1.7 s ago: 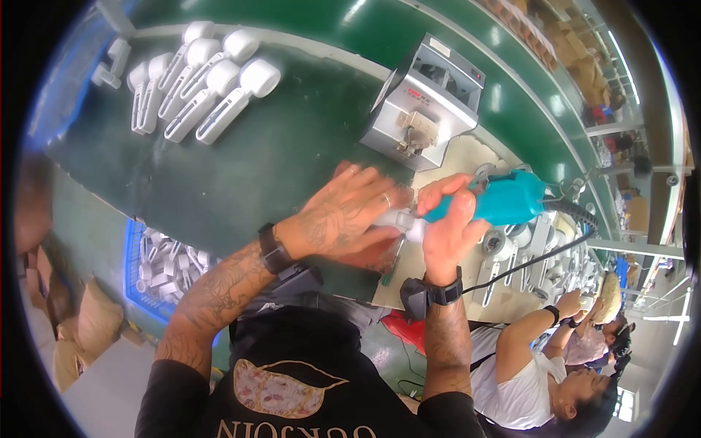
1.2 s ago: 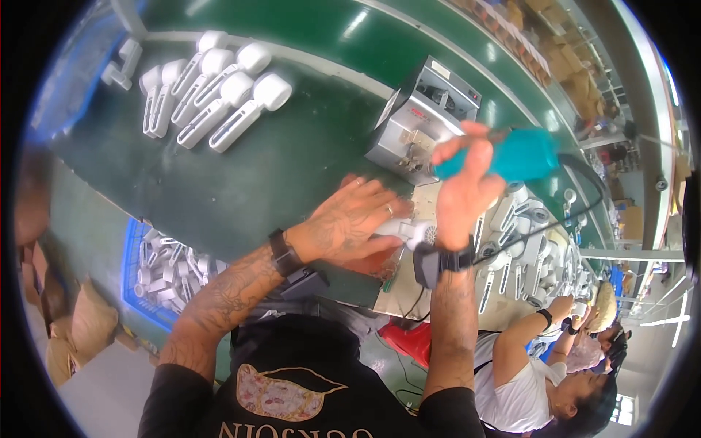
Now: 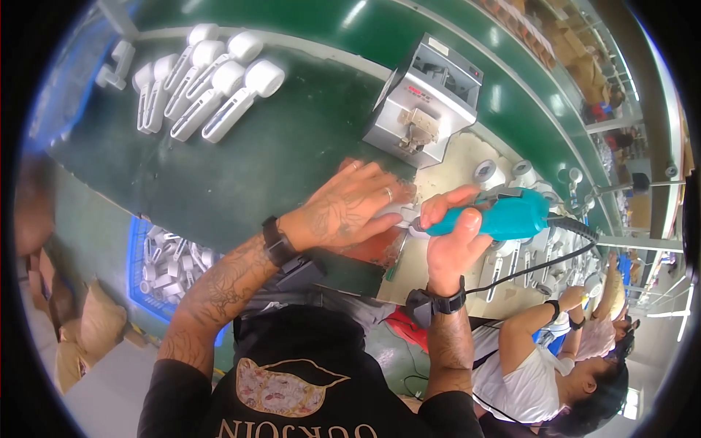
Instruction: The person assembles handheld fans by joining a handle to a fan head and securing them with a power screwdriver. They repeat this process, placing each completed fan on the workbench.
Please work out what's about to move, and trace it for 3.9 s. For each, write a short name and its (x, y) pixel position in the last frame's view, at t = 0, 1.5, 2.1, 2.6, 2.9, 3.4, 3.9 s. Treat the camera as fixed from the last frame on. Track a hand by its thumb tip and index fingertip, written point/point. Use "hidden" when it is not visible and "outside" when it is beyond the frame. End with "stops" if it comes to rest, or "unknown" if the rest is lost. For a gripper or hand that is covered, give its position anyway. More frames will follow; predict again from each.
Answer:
teal power screwdriver: (495, 217) (464, 258) (484, 292) (495, 308) (513, 291) (550, 231) (494, 114)
white handheld fan: (403, 217) (265, 117) (261, 108) (260, 114) stops
white handheld fan: hidden (511, 205) (511, 205) (511, 205) (500, 201) (422, 223) (393, 214)
left hand: (392, 220)/(405, 197) (246, 137)/(243, 117) (244, 124)/(239, 103) (492, 209)/(474, 187) (476, 196)/(462, 181) (396, 215)/(400, 197) (400, 229)/(406, 203)
right hand: (475, 215)/(454, 193) (424, 257)/(449, 231) (455, 296)/(453, 260) (475, 317)/(463, 276) (490, 289)/(481, 260) (547, 230)/(510, 187) (469, 96)/(449, 94)

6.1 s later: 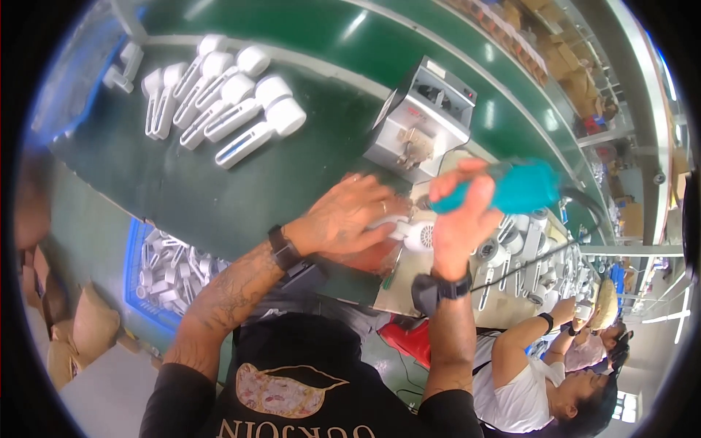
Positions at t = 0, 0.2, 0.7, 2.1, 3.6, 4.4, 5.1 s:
teal power screwdriver: (507, 189) (495, 228) (485, 230) (500, 333) (484, 134) (493, 205) (486, 205)
white handheld fan: (404, 230) (401, 228) (399, 228) (283, 143) stops
white handheld fan: hidden hidden hidden (481, 214) (396, 224) (404, 227) (402, 226)
left hand: (386, 229)/(401, 208) (386, 229)/(401, 212) (386, 230)/(399, 213) (487, 234)/(468, 209) (397, 238)/(403, 210) stops
right hand: (485, 173)/(464, 162) (478, 219)/(459, 198) (460, 222)/(444, 210) (487, 344)/(472, 304) (462, 119)/(446, 116) (473, 191)/(455, 178) (461, 194)/(445, 194)

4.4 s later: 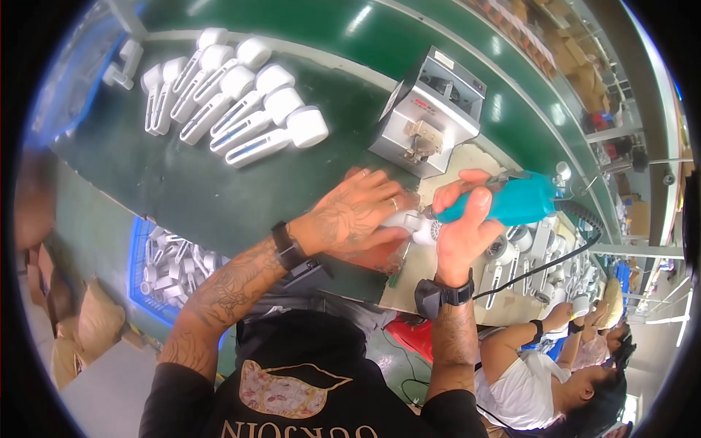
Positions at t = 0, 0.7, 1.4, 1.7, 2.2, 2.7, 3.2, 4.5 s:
teal power screwdriver: (504, 201) (497, 202) (499, 127) (514, 173) (512, 235) (509, 232) (516, 240) (518, 295)
white handheld fan: (410, 223) (408, 223) (402, 220) (410, 223) (407, 220) (409, 227) (411, 225) (370, 210)
left hand: (401, 233)/(410, 202) (401, 232)/(409, 202) (404, 234)/(414, 205) (398, 230)/(409, 202) (397, 227)/(408, 203) (396, 228)/(396, 216) (394, 226)/(395, 214) (348, 225)/(354, 205)
right hand: (483, 187)/(464, 173) (471, 190)/(454, 190) (473, 108)/(451, 111) (490, 151)/(466, 146) (503, 229)/(477, 199) (499, 231)/(466, 192) (502, 235)/(478, 202) (528, 304)/(494, 261)

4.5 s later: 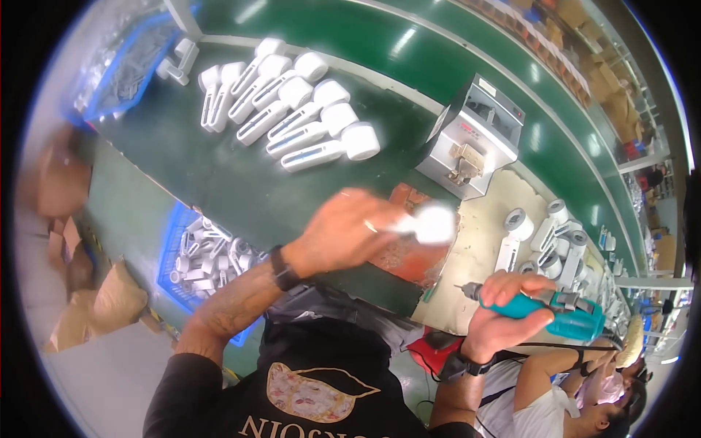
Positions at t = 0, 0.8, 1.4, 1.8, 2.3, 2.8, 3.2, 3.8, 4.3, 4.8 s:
teal power screwdriver: (544, 311) (534, 332) (524, 352) (531, 333) (558, 167) (527, 156) (542, 228) (530, 227) (545, 151) (546, 196)
white handheld fan: (414, 224) (319, 119) stops
white handheld fan: (512, 241) (512, 241) (513, 240) (484, 254) (448, 244) (444, 239) (450, 244) (445, 243) (445, 237) (449, 242)
left hand: (392, 238)/(400, 218) (337, 128)/(323, 89) (519, 259)/(500, 238) (472, 257)/(472, 240) (440, 250)/(448, 229) (439, 253)/(446, 230) (441, 254)/(443, 231) (441, 253)/(445, 230) (441, 250)/(446, 225) (435, 245)/(449, 222)
right hand: (552, 319)/(524, 279) (529, 343)/(506, 305) (506, 358)/(497, 320) (520, 345)/(502, 301) (546, 155)/(519, 143) (513, 149)/(493, 143) (526, 229)/(506, 199) (508, 220)/(491, 213) (526, 139)/(508, 133) (525, 179)/(506, 172)

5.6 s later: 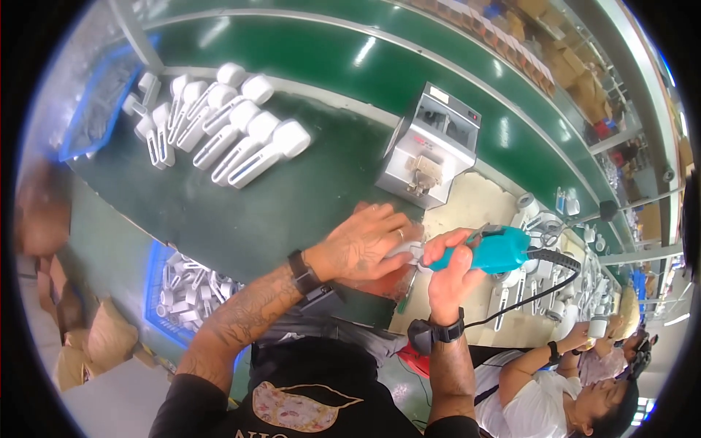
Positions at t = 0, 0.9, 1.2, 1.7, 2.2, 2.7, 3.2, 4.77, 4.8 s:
teal power screwdriver: (486, 251) (501, 320) (496, 332) (505, 315) (541, 252) (486, 150) (504, 221) (487, 158) (489, 162)
white handheld fan: (410, 251) (274, 175) stops
white handheld fan: hidden (491, 248) (491, 248) (478, 251) (421, 257) (406, 249) (417, 248) (411, 248) (410, 248)
left hand: (403, 258)/(414, 234) (270, 193)/(270, 170) (453, 245)/(445, 231) (471, 254)/(465, 236) (407, 261)/(410, 241) (408, 262)/(419, 233) (409, 259)/(418, 232) stops
right hand: (463, 246)/(450, 240) (494, 330)/(477, 293) (471, 342)/(468, 304) (488, 314)/(480, 291) (525, 241)/(504, 223) (465, 138)/(449, 139) (482, 208)/(465, 196) (465, 148)/(446, 152) (468, 156)/(449, 158)

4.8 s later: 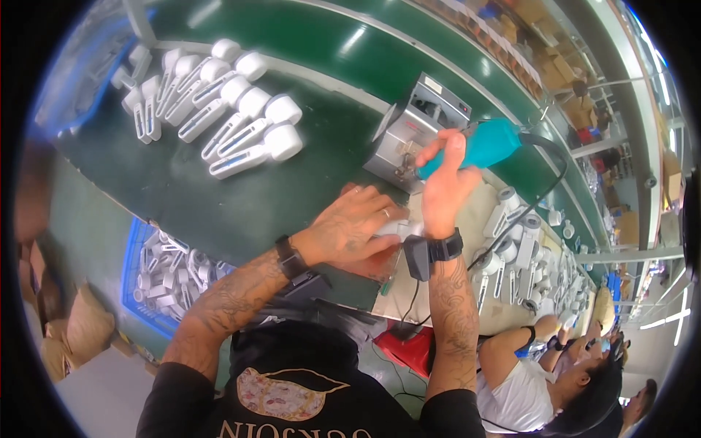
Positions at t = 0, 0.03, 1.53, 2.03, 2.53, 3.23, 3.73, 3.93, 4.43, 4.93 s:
teal power screwdriver: (479, 148) (480, 152) (511, 294) (472, 320) (487, 328) (477, 304) (470, 290) (473, 288) (470, 327) (453, 326)
white handheld fan: (400, 229) (399, 229) (385, 234) (299, 172) (291, 171) (287, 169) (284, 171) (286, 169) (300, 183) (300, 183)
left hand: (391, 240)/(402, 216) (392, 239)/(402, 216) (362, 245)/(373, 229) (379, 199)/(386, 177) (282, 185)/(271, 167) (278, 185)/(261, 174) (274, 186)/(259, 174) (274, 185)/(261, 171) (472, 263)/(458, 254) (479, 286)/(465, 271)
right hand: (459, 137)/(440, 139) (462, 144)/(442, 145) (506, 302)/(474, 261) (452, 329)/(435, 293) (472, 345)/(454, 305) (464, 317)/(441, 277) (454, 301)/(433, 265) (455, 296)/(438, 263) (451, 340)/(437, 303) (433, 331)/(438, 314)

